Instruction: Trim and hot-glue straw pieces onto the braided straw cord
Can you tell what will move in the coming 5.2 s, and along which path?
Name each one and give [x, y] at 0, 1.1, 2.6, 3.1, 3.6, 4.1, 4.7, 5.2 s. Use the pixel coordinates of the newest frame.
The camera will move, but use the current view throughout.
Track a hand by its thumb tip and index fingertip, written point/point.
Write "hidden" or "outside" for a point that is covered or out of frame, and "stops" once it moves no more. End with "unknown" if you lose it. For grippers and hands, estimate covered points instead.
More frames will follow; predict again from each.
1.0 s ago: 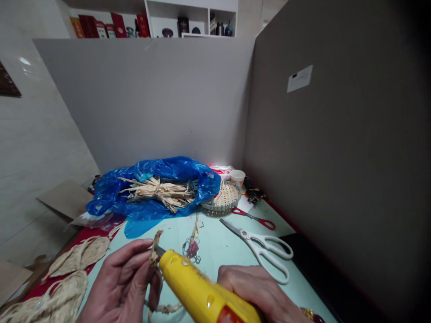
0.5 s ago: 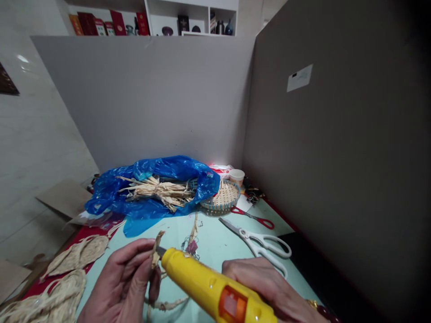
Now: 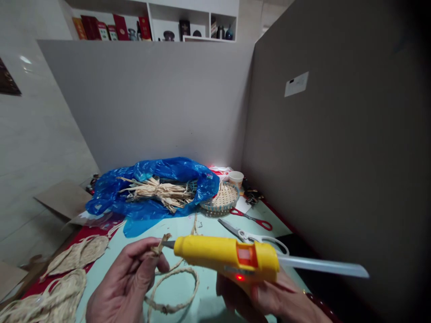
yellow hot glue gun: [228, 258] [229, 225] [224, 238] [203, 246] [196, 249] [203, 244] [218, 241] [227, 233]
braided straw cord: [167, 309] outside hidden hidden outside [163, 279] [193, 295] [196, 279]
left hand: [157, 249]/[154, 241] [171, 245]/[170, 246] unknown
right hand: [246, 287]/[232, 313] [238, 227]/[220, 244] [239, 264]/[211, 260] [225, 271]/[195, 267] [225, 292]/[187, 285] [212, 308]/[194, 267] [200, 295]/[204, 263] [203, 274]/[210, 250]

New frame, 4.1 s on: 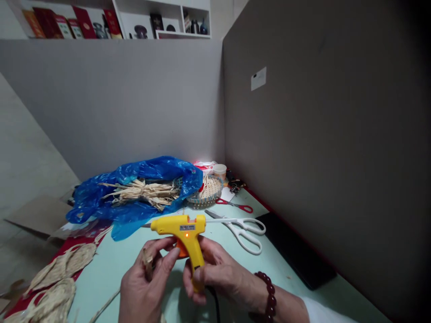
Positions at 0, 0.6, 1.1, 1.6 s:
yellow hot glue gun: [184, 231] [197, 226] [206, 219] [207, 217]
braided straw cord: [148, 267] [178, 276] [180, 262] [187, 261]
left hand: [175, 248]/[172, 245] [177, 264]/[183, 262] [185, 255]/[188, 248] [184, 253]/[190, 269]
right hand: [190, 280]/[177, 252] [180, 272]/[186, 247] [185, 256]/[192, 236] [190, 253]/[192, 239]

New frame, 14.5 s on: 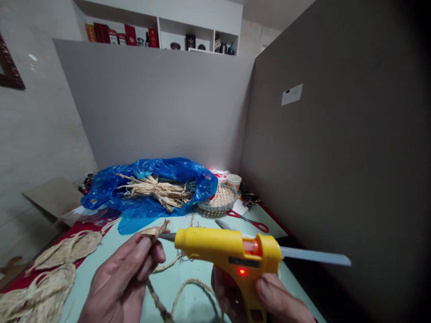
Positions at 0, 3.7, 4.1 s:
yellow hot glue gun: [232, 253] [203, 263] [180, 250]
braided straw cord: [160, 305] [153, 283] outside
left hand: [154, 241]/[154, 239] [208, 279]/[190, 242] [188, 265]/[178, 245]
right hand: [254, 277]/[216, 281] [214, 304]/[182, 284] [212, 272]/[207, 253]

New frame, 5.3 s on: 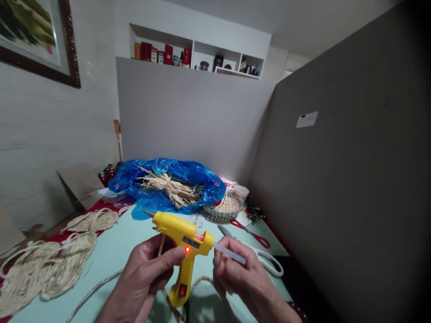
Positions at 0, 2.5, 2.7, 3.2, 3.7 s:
yellow hot glue gun: [185, 239] hidden hidden hidden [216, 253]
braided straw cord: [168, 302] [156, 277] [160, 274] [164, 271] [165, 271]
left hand: [188, 243]/[185, 244] [162, 224]/[164, 237] [163, 224]/[165, 232] [160, 225]/[157, 227] [158, 229]/[157, 229]

